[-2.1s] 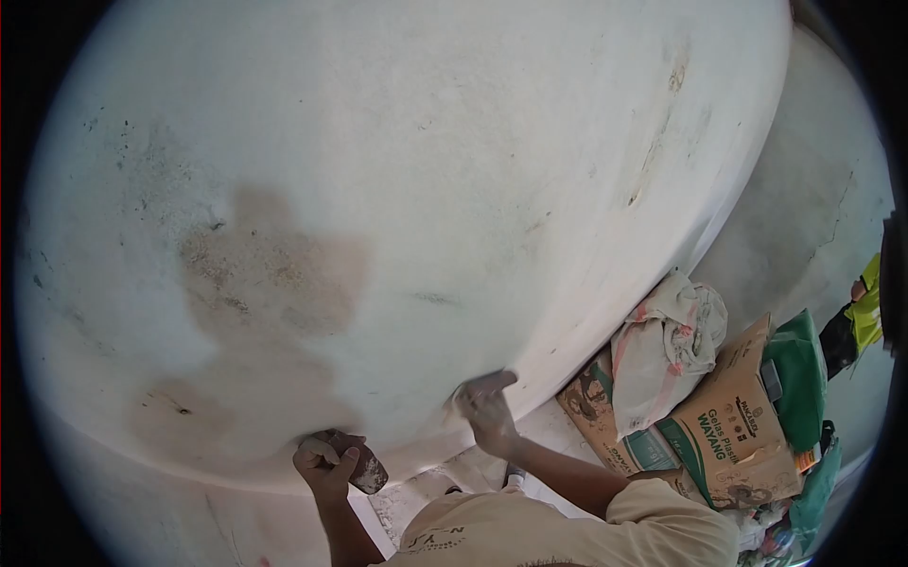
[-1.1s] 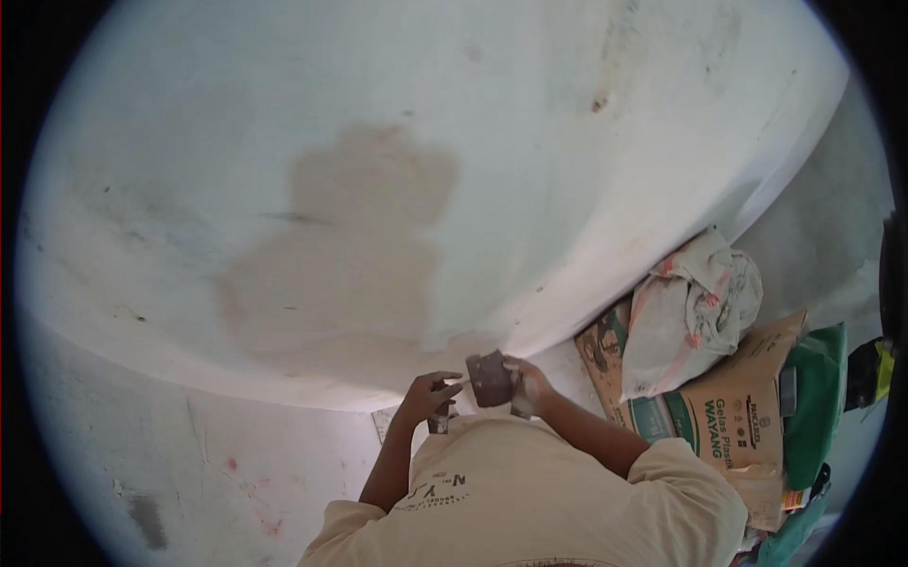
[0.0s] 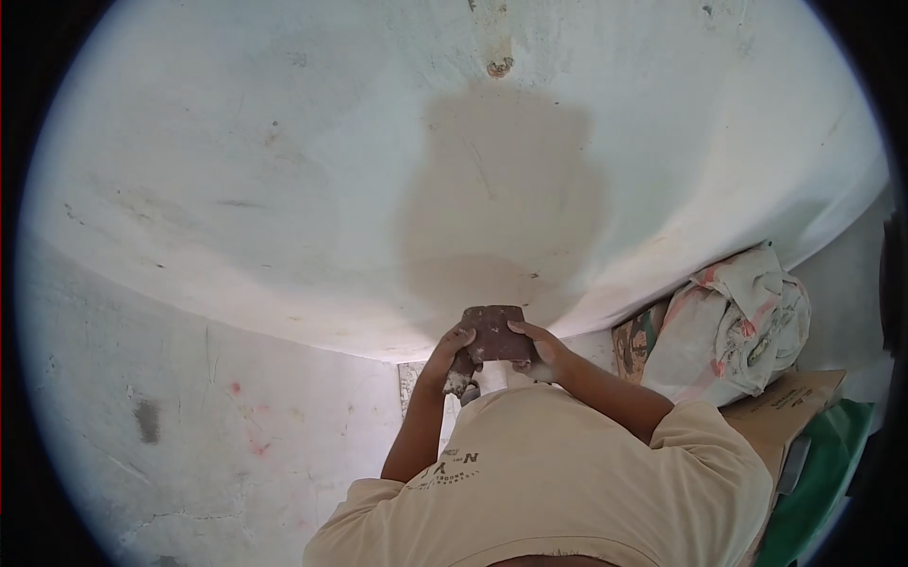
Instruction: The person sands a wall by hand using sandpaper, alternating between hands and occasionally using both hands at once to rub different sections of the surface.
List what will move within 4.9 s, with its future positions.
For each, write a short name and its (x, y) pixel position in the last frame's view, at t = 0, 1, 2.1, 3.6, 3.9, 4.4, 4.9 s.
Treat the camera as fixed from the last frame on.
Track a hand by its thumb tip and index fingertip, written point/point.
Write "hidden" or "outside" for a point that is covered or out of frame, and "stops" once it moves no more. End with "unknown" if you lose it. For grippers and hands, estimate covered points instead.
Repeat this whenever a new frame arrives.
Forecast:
worn brown sandpaper with white patches: (460, 380) (488, 368) (455, 377) (395, 293) (395, 289) (434, 235) (505, 196)
folded brown sandpaper with pale backing: (497, 333) (447, 323) (411, 331) (205, 303) (243, 312) (278, 321) (275, 320)
left hand: (473, 330)/(483, 326) (457, 333)/(454, 324) (424, 344)/(421, 332) (218, 305)/(198, 292) (255, 312)/(238, 298) (293, 317)/(267, 309) unknown
right hand: (513, 323)/(504, 330) (487, 340)/(471, 327) (445, 354)/(432, 344) (397, 286)/(409, 265) (388, 275)/(401, 253) (434, 251)/(447, 240) (501, 209)/(489, 197)

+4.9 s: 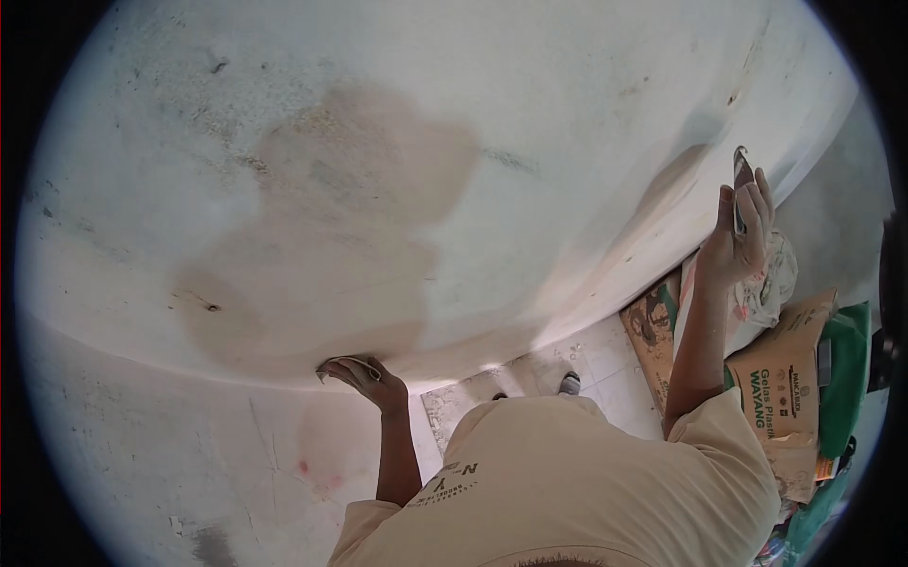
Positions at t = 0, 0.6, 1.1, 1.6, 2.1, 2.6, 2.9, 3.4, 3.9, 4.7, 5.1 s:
worn brown sandpaper with white patches: (742, 181) (685, 198) (674, 204) (681, 192) (705, 202) (527, 265) (568, 247) (546, 272) (631, 321) hidden hidden
folded brown sandpaper with pale backing: (350, 368) (348, 369) (351, 369) (350, 368) (350, 367) (349, 366) (350, 365) (350, 367) (410, 348) (499, 315) (424, 339)
right hand: (726, 190)/(738, 182) (670, 203)/(679, 193) (664, 223)/(670, 209) (667, 203)/(677, 177) (684, 219)/(696, 190) (533, 299)/(517, 274) (579, 263)/(562, 246) (556, 297)/(536, 281) (627, 325)/(626, 323) (671, 339)/(668, 336) (642, 348)/(640, 346)

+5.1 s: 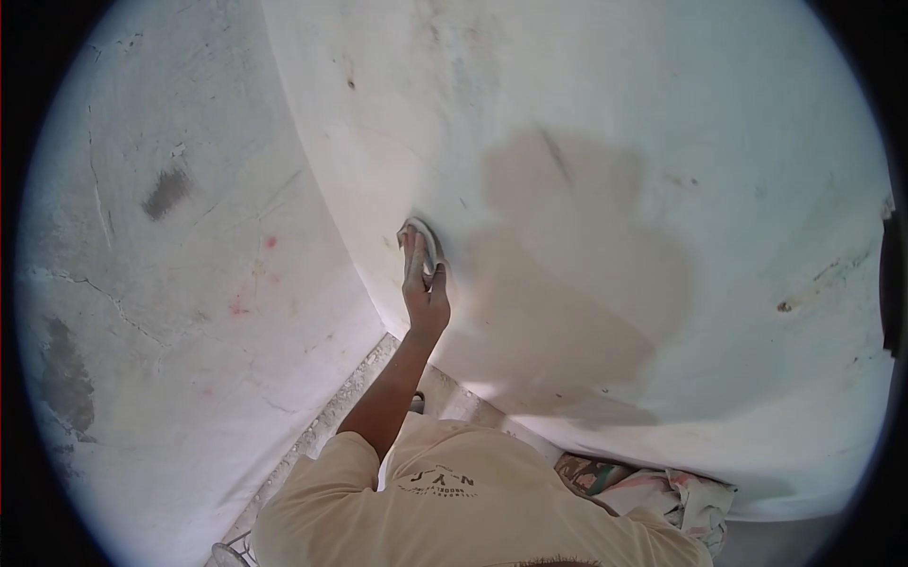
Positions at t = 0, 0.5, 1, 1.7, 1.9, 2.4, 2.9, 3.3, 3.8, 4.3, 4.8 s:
worn brown sandpaper with white patches: hidden hidden hidden hidden hidden hidden (495, 417) (488, 411) (434, 229) (389, 125) (419, 232)
folded brown sandpaper with pale backing: (424, 248) (372, 129) (355, 160) (349, 172) (320, 131) (323, 153) (347, 195) (367, 223) (371, 229) stops
left hand: (439, 269)/(418, 234) (395, 153)/(372, 113) (377, 176)/(352, 145) (376, 190)/(346, 158) (344, 148)/(316, 119) (338, 170)/(322, 139) (362, 216)/(348, 182) (382, 244)/(369, 211) unknown
right hand: (542, 478)/(543, 476) (511, 450)/(512, 451) (495, 445)/(496, 448) (491, 443)/(492, 447) (491, 442)/(492, 445) (484, 438)/(485, 439) (486, 418)/(487, 422) (480, 407)/(481, 415) (430, 259)/(436, 219) (389, 162)/(371, 137) (425, 257)/(406, 236)

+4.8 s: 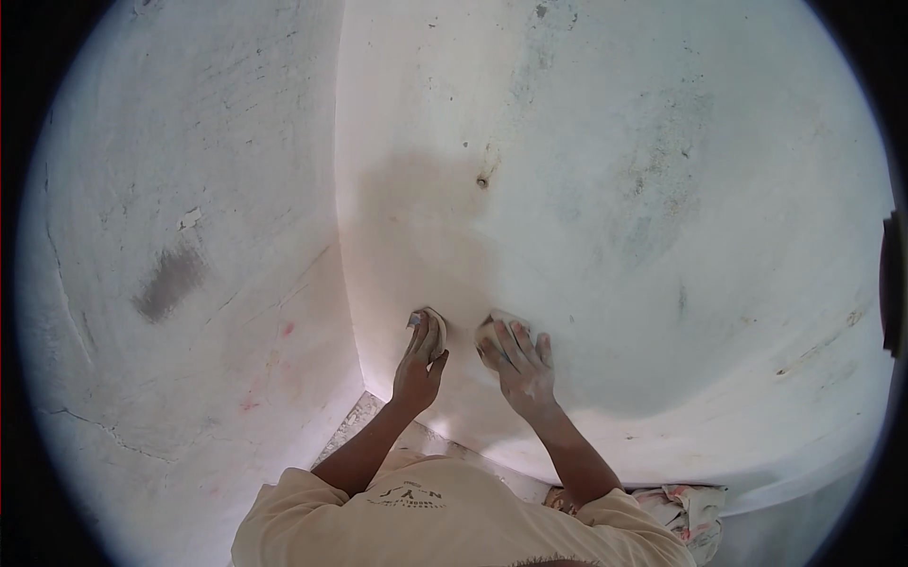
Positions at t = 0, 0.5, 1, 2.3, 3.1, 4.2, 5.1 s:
worn brown sandpaper with white patches: (499, 335) (595, 428) hidden hidden (598, 480) (591, 486) (544, 465)
folded brown sandpaper with pale backing: (430, 329) (434, 327) (484, 256) (553, 342) (569, 338) (517, 361) (422, 335)
left hand: (445, 354)/(433, 317) (445, 351)/(438, 317) (517, 276)/(485, 237) (563, 356)/(564, 329) (573, 353)/(572, 319) (526, 373)/(522, 344) (426, 357)/(434, 324)
right hand: (506, 359)/(488, 340) (584, 448)/(585, 429) (572, 528)/(574, 523) (591, 488)/(590, 493) (597, 474)/(593, 482) (586, 483)/(584, 491) (540, 468)/(536, 471)

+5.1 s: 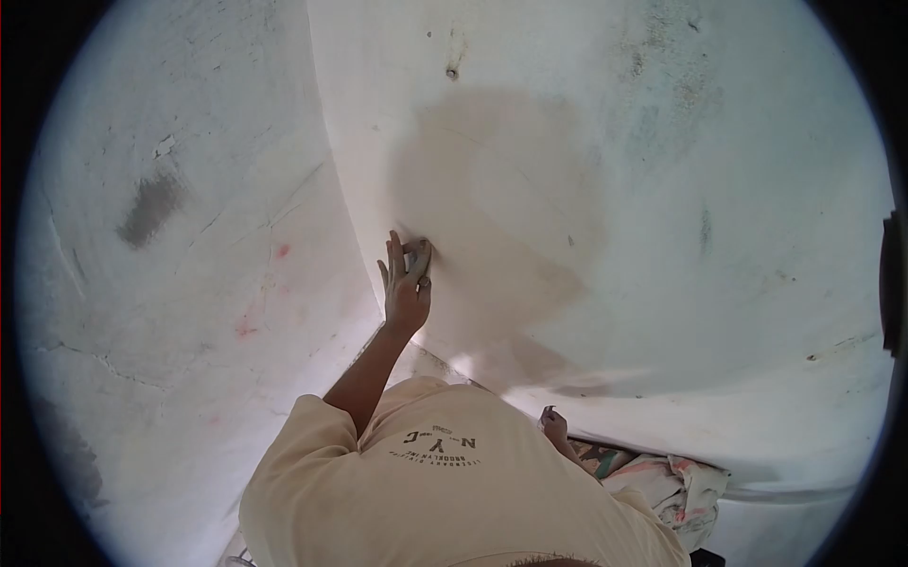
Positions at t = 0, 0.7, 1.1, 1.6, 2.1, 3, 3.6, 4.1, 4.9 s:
worn brown sandpaper with white patches: (549, 412) (538, 423) (534, 415) (629, 275) (734, 131) (515, 340) (477, 368) hidden hidden
folded brown sandpaper with pale backing: (417, 257) (407, 186) (488, 207) (435, 282) (414, 311) (368, 408) (314, 444) (149, 503) (119, 488)
left hand: (421, 280)/(430, 245) (427, 199)/(408, 160) (515, 249)/(510, 201) (447, 311)/(445, 279) (424, 328)/(425, 312) (376, 414)/(370, 410) (316, 438)/(317, 447) (144, 492)/(139, 505) (119, 462)/(110, 487)
right hand: (545, 415)/(541, 418) (533, 425)/(533, 423) (530, 417)/(528, 417) (633, 336)/(642, 316) (709, 184)/(727, 112) (509, 407)/(507, 400) (472, 369)/(471, 370) (435, 402)/(438, 403) (358, 424)/(362, 424)

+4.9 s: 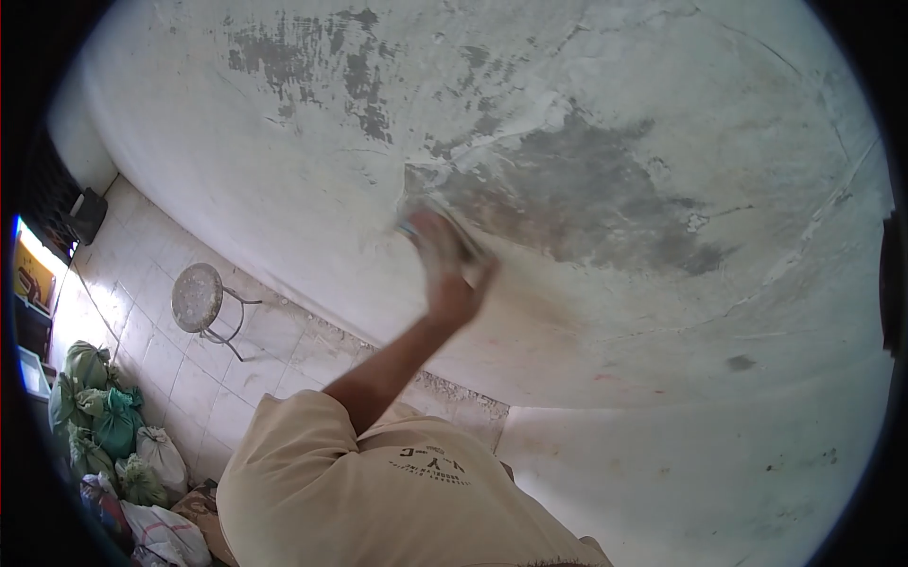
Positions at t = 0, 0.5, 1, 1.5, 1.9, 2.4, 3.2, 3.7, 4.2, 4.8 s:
worn brown sandpaper with white patches: hidden hidden (513, 396) (518, 398) (522, 400) (530, 407) (512, 396) (546, 343) (735, 351) (682, 302)
folded brown sandpaper with pale backing: (438, 237) (344, 162) (385, 96) (411, 108) (529, 209) (571, 276) (417, 293) (313, 180) (328, 171) (329, 170)
left hand: (496, 261)/(435, 215) (420, 171)/(344, 144) (476, 130)/(396, 79) (484, 142)/(418, 89) (582, 250)/(544, 180) (594, 326)/(602, 286) (432, 308)/(428, 275) (326, 193)/(320, 159) (346, 190)/(334, 153) (350, 188)/(337, 153)
right hand: (488, 461)/(485, 462) (503, 436)/(502, 439) (510, 396)/(510, 399) (516, 417)/(516, 419) (519, 404)/(519, 408) (524, 413)/(525, 417) (514, 396)/(513, 398) (578, 334)/(571, 323) (732, 359)/(740, 362) (633, 278)/(685, 292)

